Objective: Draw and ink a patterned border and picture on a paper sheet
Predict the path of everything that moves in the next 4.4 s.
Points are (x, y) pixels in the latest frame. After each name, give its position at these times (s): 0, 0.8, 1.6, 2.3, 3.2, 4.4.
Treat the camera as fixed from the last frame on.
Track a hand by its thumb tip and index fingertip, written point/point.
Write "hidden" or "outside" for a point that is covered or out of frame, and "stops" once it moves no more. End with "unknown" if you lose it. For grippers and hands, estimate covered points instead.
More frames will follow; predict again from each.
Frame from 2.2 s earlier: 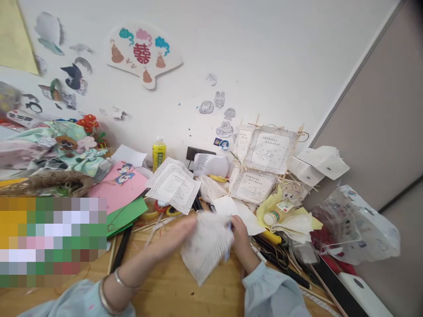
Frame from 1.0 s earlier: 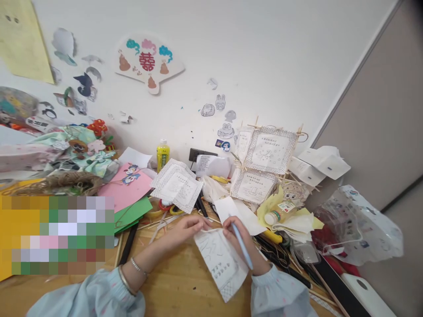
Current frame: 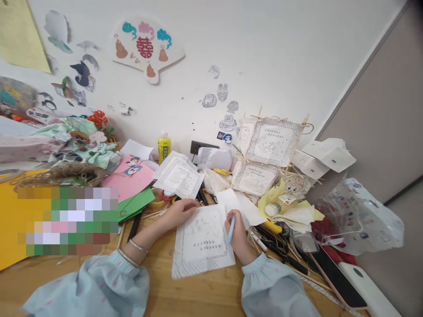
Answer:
white paper sheet with crosshatched border and drawing: (202, 240) (197, 228) stops
light blue pen: (235, 230) (230, 232) (227, 236) (230, 236) (231, 234) (233, 234)
left hand: (197, 208)/(200, 208) (205, 241)/(216, 227) (206, 246)/(216, 227) stops

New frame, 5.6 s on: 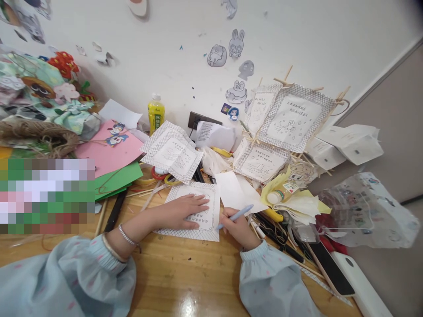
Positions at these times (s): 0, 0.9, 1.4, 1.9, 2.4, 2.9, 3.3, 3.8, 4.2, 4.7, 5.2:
light blue pen: (236, 216) (236, 215) (235, 215) (235, 214) (235, 213) (237, 211) (235, 212) (237, 210) (235, 212) (242, 209) (235, 211)
left hand: (199, 229)/(211, 209) (199, 229)/(211, 209) (199, 229)/(212, 209) (199, 228)/(212, 209) (199, 229)/(211, 208) (198, 229)/(211, 209) (198, 229)/(211, 209) (196, 230)/(211, 218) unknown
right hand: (219, 217)/(226, 228) (219, 215)/(227, 226) (220, 215)/(226, 225) (221, 214)/(225, 223) (220, 211)/(226, 221) (223, 208)/(228, 219) (221, 209)/(226, 219) (223, 208)/(228, 218) (221, 209)/(226, 218) (227, 205)/(232, 216) (219, 209)/(224, 218)

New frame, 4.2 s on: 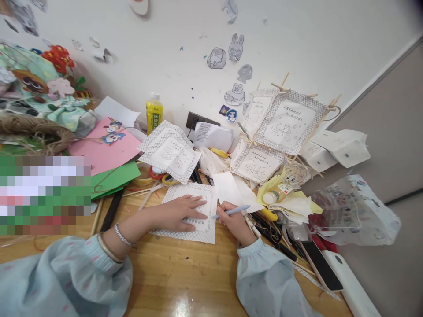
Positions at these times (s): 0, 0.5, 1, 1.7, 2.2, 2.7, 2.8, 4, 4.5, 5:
white paper sheet with crosshatched border and drawing: (187, 212) (186, 213) (186, 215) (187, 217) (186, 217) (187, 217) (186, 217) (183, 222) (183, 222) (181, 225)

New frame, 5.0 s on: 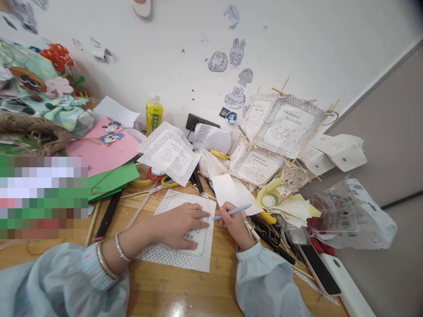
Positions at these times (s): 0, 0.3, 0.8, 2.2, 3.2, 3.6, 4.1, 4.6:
white paper sheet with crosshatched border and drawing: (180, 228) (180, 229) (179, 229) (175, 238) (174, 241) stops
left hand: (194, 250)/(211, 228) (194, 251)/(210, 230) (193, 251)/(209, 230) (194, 255)/(210, 231) (190, 261)/(210, 230) (191, 264)/(211, 227) (191, 264)/(210, 228) (189, 268)/(211, 224)

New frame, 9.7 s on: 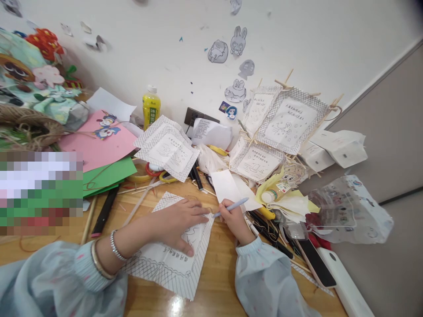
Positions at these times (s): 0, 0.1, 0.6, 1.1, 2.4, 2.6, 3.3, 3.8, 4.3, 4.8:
white paper sheet with crosshatched border and drawing: (171, 242) (171, 242) (172, 242) (171, 242) (175, 221) (175, 223) (172, 217) stops
light blue pen: (231, 207) (231, 207) (233, 206) (232, 208) (240, 215) (242, 218) (227, 234) (226, 236) (222, 240) (227, 233)
left hand: (193, 260)/(211, 223) (193, 261)/(211, 223) (195, 260)/(210, 224) (197, 258)/(210, 226) (196, 218)/(204, 203) (197, 239)/(212, 218) (196, 230)/(206, 209) stops
right hand: (219, 205)/(223, 215) (219, 206)/(223, 215) (221, 204)/(223, 214) (219, 205)/(222, 215) (226, 202)/(225, 200) (224, 204)/(225, 203) (205, 226)/(213, 237) (202, 229)/(212, 240) (200, 236)/(209, 246) (207, 224)/(216, 234)

